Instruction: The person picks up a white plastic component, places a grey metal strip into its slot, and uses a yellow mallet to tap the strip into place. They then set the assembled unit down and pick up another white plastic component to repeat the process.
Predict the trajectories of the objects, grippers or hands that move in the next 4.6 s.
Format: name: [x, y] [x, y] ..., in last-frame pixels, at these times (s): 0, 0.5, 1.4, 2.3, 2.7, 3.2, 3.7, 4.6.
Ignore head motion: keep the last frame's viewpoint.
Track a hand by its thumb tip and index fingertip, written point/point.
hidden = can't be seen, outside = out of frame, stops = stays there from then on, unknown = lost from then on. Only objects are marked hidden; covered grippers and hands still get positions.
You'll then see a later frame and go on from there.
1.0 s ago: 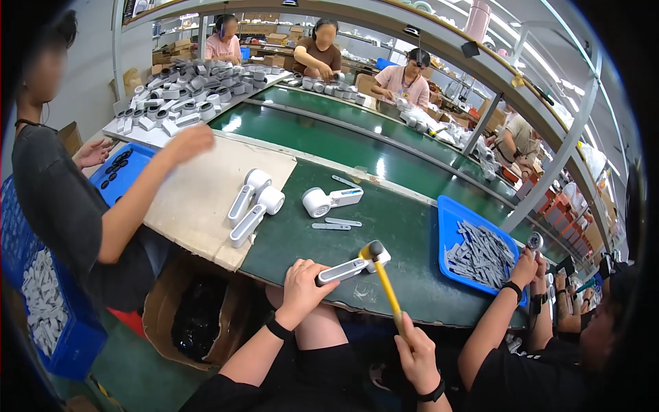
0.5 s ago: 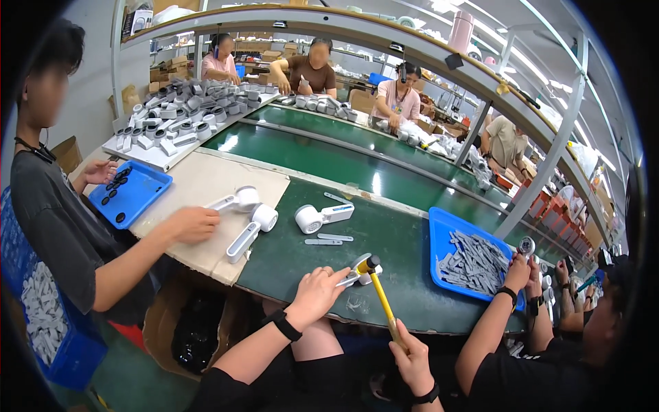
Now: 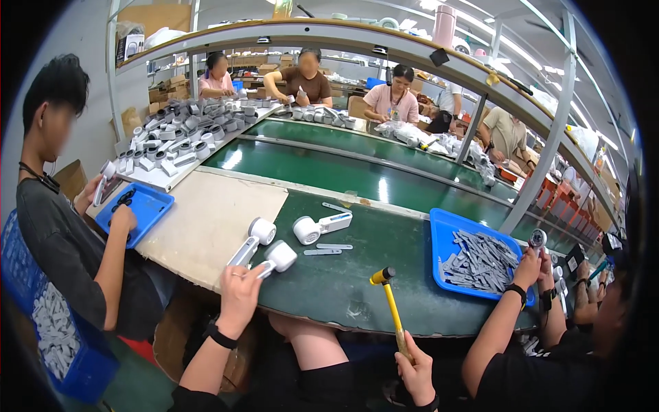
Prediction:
yellow mallet: [392, 307] [394, 302] [411, 279] [415, 278] [413, 278] [409, 281] [395, 299] [363, 304]
white plastic component: [273, 263] [234, 228] [228, 234] stops
white plastic component: [320, 227] [320, 227] [318, 226] [338, 285] stops
grey metal strip: [322, 252] [322, 252] [322, 252] [324, 252] [320, 246] [328, 286] stops
left hand: [258, 282]/[263, 268] [221, 245]/[219, 232] [326, 227]/[330, 220] [317, 258]/[324, 251] [314, 253]/[316, 247] [330, 294]/[326, 281] [321, 287]/[324, 274] [320, 285]/[321, 278]
right hand: [396, 356]/[405, 331] [396, 353]/[405, 329] [405, 323]/[414, 302] [408, 322]/[417, 300] [407, 323]/[415, 301] [405, 325]/[414, 302] [394, 349]/[402, 324] [377, 349]/[381, 321]

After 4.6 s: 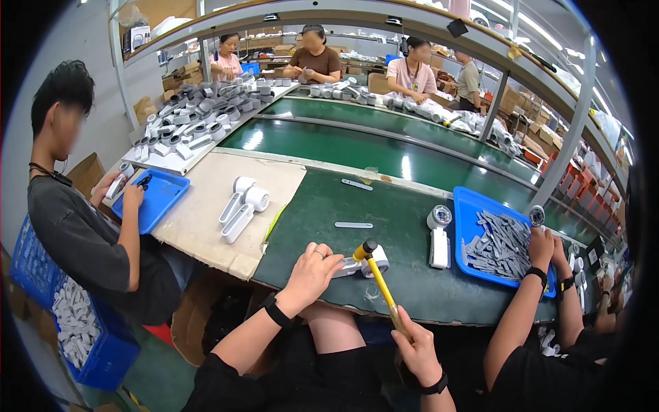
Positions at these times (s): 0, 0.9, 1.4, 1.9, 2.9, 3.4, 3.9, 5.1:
yellow mallet: [383, 286] [410, 282] [409, 284] [409, 287] [395, 283] [381, 268] [377, 269] [358, 271]
white plastic component: [357, 265] [352, 265] [352, 267] [349, 250] [352, 253] stops
left hand: [339, 266]/[340, 258] [339, 267]/[334, 259] [335, 273]/[337, 261] [340, 256]/[336, 246] [338, 260]/[340, 249] [338, 259]/[340, 247] [335, 269]/[330, 256] [327, 273]/[321, 260]
right hand: [395, 335]/[401, 306] [409, 340]/[419, 313] [409, 344]/[419, 315] [409, 346]/[419, 318] [400, 340]/[409, 311] [396, 320]/[398, 290] [398, 320]/[399, 289] [383, 329]/[382, 299]

